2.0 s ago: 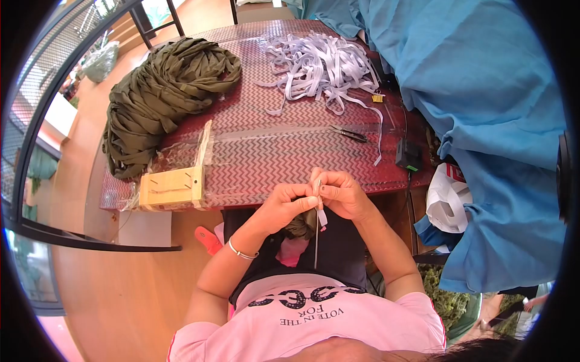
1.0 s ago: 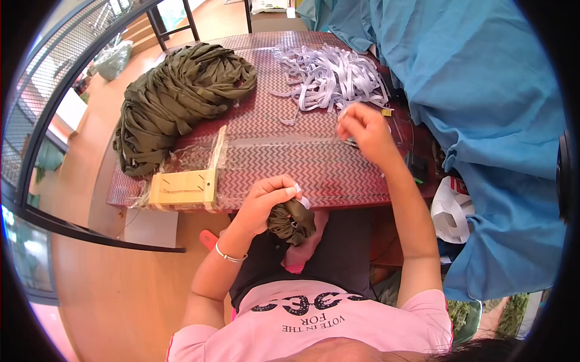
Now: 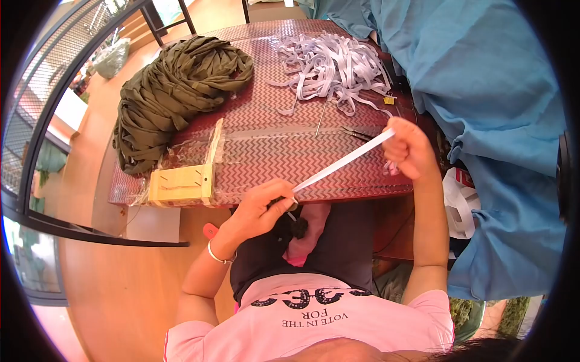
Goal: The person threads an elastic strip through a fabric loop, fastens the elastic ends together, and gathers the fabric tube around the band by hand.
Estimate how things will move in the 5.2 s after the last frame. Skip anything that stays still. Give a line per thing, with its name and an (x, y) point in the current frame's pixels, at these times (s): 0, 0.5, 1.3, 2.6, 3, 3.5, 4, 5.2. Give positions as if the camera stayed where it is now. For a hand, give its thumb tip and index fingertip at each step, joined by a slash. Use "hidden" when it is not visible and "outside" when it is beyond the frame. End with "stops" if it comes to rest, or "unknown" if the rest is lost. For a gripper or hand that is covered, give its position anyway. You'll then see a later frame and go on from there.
gathered olive fabric scrunchie: (285, 206) (298, 186) (302, 198) stops
white elastic strip: (344, 161) (330, 158) (328, 182) (341, 167) (343, 163) (340, 161) (342, 163) (335, 155)
pink binder clip: (391, 167) (379, 151) stops
black thread snips: (360, 135) (360, 135) (360, 135) (362, 133) (365, 133) (347, 169) (328, 178) (350, 152)
left hand: (292, 200)/(291, 200) (307, 177)/(307, 178) (313, 183)/(312, 187) (309, 173)/(307, 176) (309, 173)/(307, 177) (306, 170)/(304, 174) (305, 169)/(304, 174) (303, 169)/(307, 178)
right hand: (390, 128)/(394, 141) (337, 168)/(342, 165) (334, 168)/(338, 167) (362, 137)/(364, 133) (366, 135)/(370, 133) (352, 174)/(345, 179) (328, 175)/(320, 191) (327, 160)/(335, 161)

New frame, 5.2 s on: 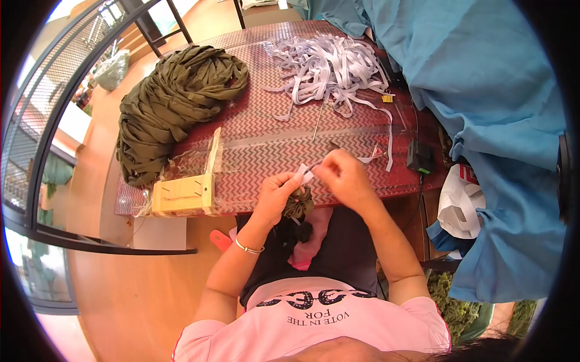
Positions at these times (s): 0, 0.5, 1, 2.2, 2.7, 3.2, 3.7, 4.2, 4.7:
gathered olive fabric scrunchie: (297, 203) (295, 210) (300, 218) (296, 217) (298, 223) (298, 223) (304, 258) hidden hidden
white elastic strip: (364, 160) (364, 160) (364, 160) (364, 160) (364, 160) (364, 160) (364, 160) (364, 160) (308, 151)
pink binder clip: (377, 152) (377, 152) (377, 152) (377, 152) (377, 152) (377, 152) (377, 152) (377, 152) (353, 154)
black thread snips: (336, 148) (336, 148) (336, 148) (336, 148) (336, 148) (336, 148) (336, 148) (336, 148) (318, 154)
left hand: (299, 176)/(303, 185) (297, 184)/(305, 185) (307, 196)/(312, 201) (300, 205)/(302, 196) (296, 207)/(288, 195) (293, 202)/(294, 197) (285, 253)/(284, 252) (303, 231)/(307, 228) (302, 152)/(306, 150)
right hand: (323, 166)/(331, 166) (315, 188)/(320, 188) (314, 192)/(316, 191) (311, 207)/(316, 202) (306, 218)/(312, 209) (300, 224)/(308, 218) (314, 244)/(320, 247) (319, 190)/(322, 186) (315, 158)/(316, 156)

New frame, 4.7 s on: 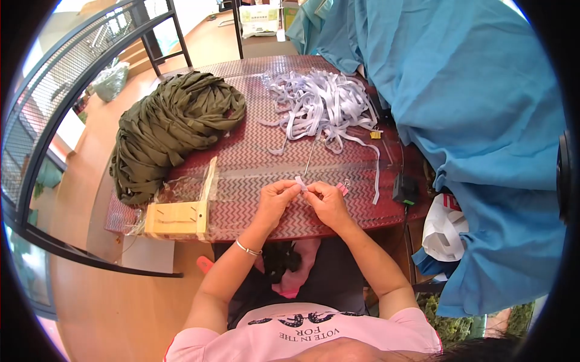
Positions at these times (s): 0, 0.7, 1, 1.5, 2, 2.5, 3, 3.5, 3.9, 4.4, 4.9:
long metal threading needle: (310, 157) (313, 162) (322, 157) (324, 171) (311, 165) (295, 158) (296, 162) (304, 172) (307, 194) (309, 195) (336, 161)
white elastic strip: (302, 185) (281, 192) (266, 158) (291, 156) (289, 158) (289, 159) (292, 160) (297, 162) (295, 165) (297, 167) (293, 160)
pink binder clip: (343, 188) (307, 195) (276, 193) hidden hidden hidden hidden hidden hidden hidden (306, 164)
black thread snips: (320, 193) (290, 196) (267, 184) (252, 171) (234, 156) (234, 156) (234, 156) (234, 156) (234, 156) (234, 156) (266, 163)
left hand: (295, 186)/(299, 184) (272, 177)/(277, 180) (257, 150)/(259, 149) (284, 158)/(285, 158) (286, 160)/(286, 161) (285, 160)/(285, 160) (287, 162)/(287, 161) (293, 165)/(294, 164) (291, 167)/(295, 167) (291, 167)/(295, 169) (292, 166)/(292, 164)
right hand: (308, 191)/(309, 190) (310, 155)/(320, 151) (332, 165)/(335, 160) (329, 170)/(334, 171) (318, 170)/(323, 168) (294, 166)/(295, 157) (294, 169)/(293, 160) (301, 155)/(304, 154) (295, 163)/(291, 158) (300, 160)/(297, 158) (308, 156)/(302, 152)

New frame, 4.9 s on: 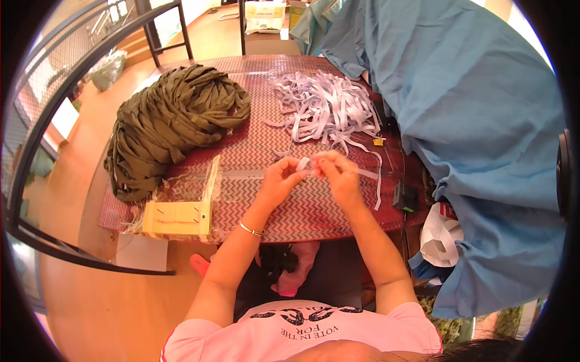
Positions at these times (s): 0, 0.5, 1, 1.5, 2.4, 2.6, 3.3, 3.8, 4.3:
long metal threading needle: (349, 169) (431, 158) hidden hidden hidden hidden (348, 183) (335, 210) hidden
white elastic strip: (304, 165) (381, 165) (345, 226) (350, 230) (352, 231) (352, 229) (378, 204) (372, 215) (367, 211)
pink binder clip: (316, 169) (363, 184) (369, 194) stops
black thread snips: (281, 168) (295, 172) (299, 163) (363, 148) stops
olive fabric tube loop: hidden hidden hidden hidden (219, 93) (307, 139) (316, 164) (304, 180) (309, 197)
small bunch of olive fabric loops: hidden hidden hidden hidden (234, 98) (261, 104) stops
left hand: (302, 170)/(301, 168) (290, 167)/(286, 164) (294, 168)/(289, 165) (279, 114)/(274, 116) (243, 108)/(240, 108) (305, 158)/(300, 154) (314, 172)/(318, 161) (295, 170)/(311, 156) (302, 186)/(310, 170)
right hand: (321, 162)/(316, 158) (414, 146)/(401, 143) (356, 203)/(352, 209) (355, 201)/(353, 215) (358, 200)/(354, 214) (357, 201)/(354, 214) (360, 209)/(353, 204) (352, 228)/(349, 220) (329, 216)/(327, 202)

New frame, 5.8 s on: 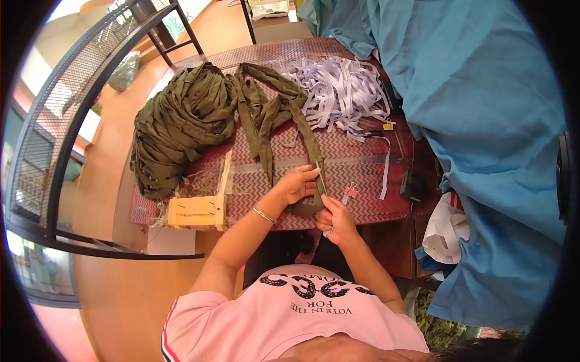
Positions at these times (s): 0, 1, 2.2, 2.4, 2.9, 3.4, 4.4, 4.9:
olive fabric tube loop: (315, 167) (311, 174) (311, 179) (310, 180) (303, 177) (317, 193) (312, 198) (323, 189)
left hand: (317, 166)/(323, 173) (310, 177)/(313, 175) (310, 184)/(315, 192) (312, 187)/(315, 193) (308, 184)/(313, 187) (327, 227)/(330, 224) (266, 307)/(283, 327) (294, 183)/(297, 187)
right hand: (329, 196)/(327, 202) (339, 206)/(335, 197) (340, 215)/(335, 205) (337, 214)/(333, 204) (333, 213)/(329, 202) (327, 205)/(330, 193) (328, 215)/(325, 205) (338, 213)/(337, 203)

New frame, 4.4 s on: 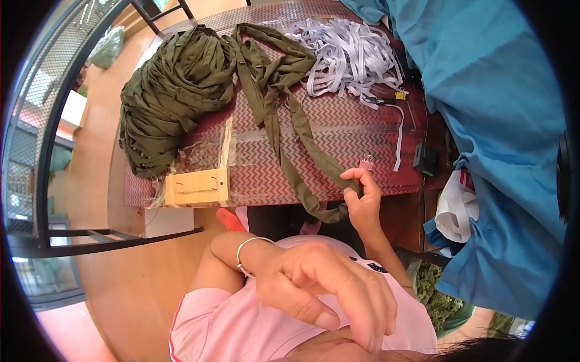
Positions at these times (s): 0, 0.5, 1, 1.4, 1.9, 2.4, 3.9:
pink binder clip: (366, 164) (366, 164) (366, 164) (370, 168) (373, 168) (377, 168) (309, 124)
olive fabric tube loop: (331, 170) (344, 161) (333, 148) (338, 148) (328, 157) (325, 159) (322, 59)
left hand: (332, 327)/(357, 346) (314, 155)/(317, 159) (329, 159)/(331, 161) (338, 159)/(343, 158) (319, 148)/(325, 139) (321, 152)/(325, 150) (288, 56)/(285, 51)
right hand: (349, 189)/(346, 178) (360, 188)/(360, 177) (353, 184)/(351, 176) (356, 182)/(356, 177) (355, 177)/(352, 173) (344, 182)/(346, 182) (374, 120)/(366, 112)

